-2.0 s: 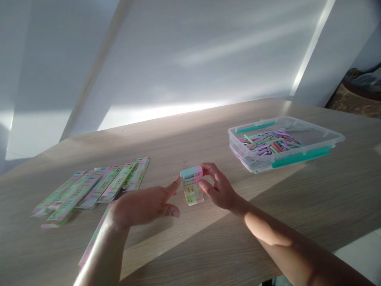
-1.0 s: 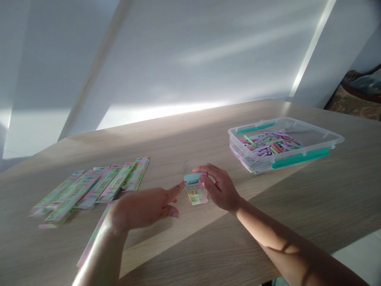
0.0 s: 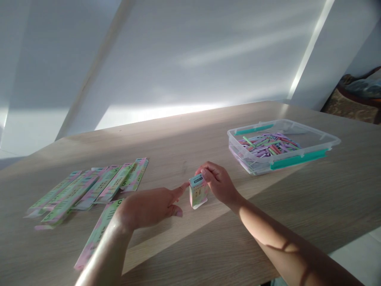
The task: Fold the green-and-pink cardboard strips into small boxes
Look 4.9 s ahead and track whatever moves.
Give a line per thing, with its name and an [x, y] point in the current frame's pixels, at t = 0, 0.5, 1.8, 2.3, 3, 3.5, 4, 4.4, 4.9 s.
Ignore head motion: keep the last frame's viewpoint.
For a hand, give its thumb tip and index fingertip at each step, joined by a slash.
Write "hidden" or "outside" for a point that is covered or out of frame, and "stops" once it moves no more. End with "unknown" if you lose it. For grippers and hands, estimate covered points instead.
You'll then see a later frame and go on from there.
green-and-pink cardboard box: [199, 191] [199, 194] [192, 179] [184, 193] [184, 192] [182, 190] [179, 191] stops
left hand: [180, 209]/[187, 184] [187, 211]/[191, 188] [171, 191]/[175, 171] [181, 194]/[180, 167] [183, 200]/[187, 173] [181, 201]/[187, 175] stops
right hand: [201, 171]/[198, 177] [200, 172]/[196, 173] [199, 191]/[193, 183] [202, 185]/[196, 179] [200, 176]/[195, 170] [204, 180]/[193, 170] [201, 177]/[190, 166] [196, 196]/[193, 165] [196, 198]/[198, 162]

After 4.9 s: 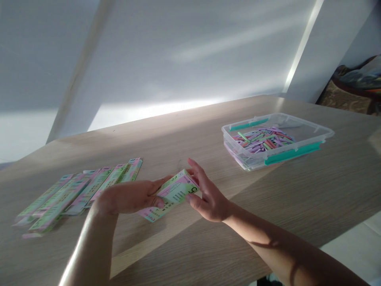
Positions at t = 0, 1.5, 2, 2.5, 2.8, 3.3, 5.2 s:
green-and-pink cardboard box: [170, 195] [126, 218] [110, 232] [114, 224] stops
green-and-pink cardboard box: [131, 172] [131, 172] [131, 172] [132, 176] [160, 160] [192, 177] [186, 179]
right hand: [186, 199]/[189, 161] [133, 257]/[127, 236] [129, 252]/[115, 226] [121, 184]/[123, 177] [149, 172]/[150, 167] [186, 175]/[184, 171] [192, 183]/[190, 172]

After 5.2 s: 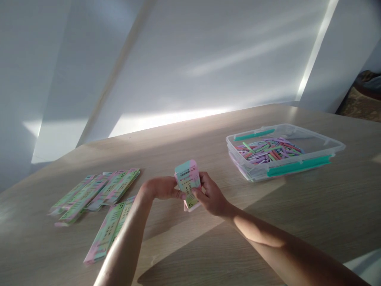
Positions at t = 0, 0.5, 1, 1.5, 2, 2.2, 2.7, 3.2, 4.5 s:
green-and-pink cardboard box: [189, 185] [188, 187] [193, 189] [197, 189] [197, 186] [196, 186] [196, 187] [198, 189] [196, 192]
right hand: [193, 189]/[193, 178] [193, 193]/[191, 185] [195, 186]/[193, 180] [198, 185]/[198, 175] [199, 182]/[199, 171] [199, 183]/[199, 170] [200, 182]/[198, 176] [204, 175]/[201, 166] [203, 176]/[202, 175]

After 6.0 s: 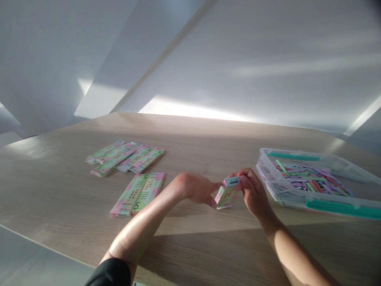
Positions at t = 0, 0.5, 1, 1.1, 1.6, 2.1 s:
right hand: [241, 176]/[238, 178] [239, 179]/[233, 177] [234, 184]/[231, 179] [232, 185]/[231, 180] [232, 186]/[232, 182] [235, 186]/[230, 178]

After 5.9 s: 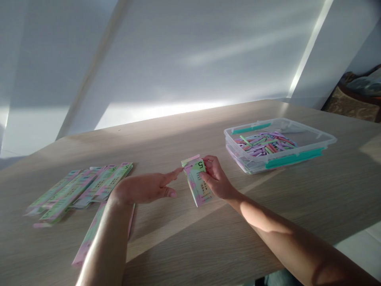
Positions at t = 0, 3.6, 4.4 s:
green-and-pink cardboard box: [198, 181] [187, 182] [189, 188]
left hand: [178, 193]/[181, 171] [180, 197]/[190, 178] [181, 199]/[187, 194]
right hand: [200, 174]/[203, 162] [199, 176]/[192, 173] [198, 177]/[197, 173]

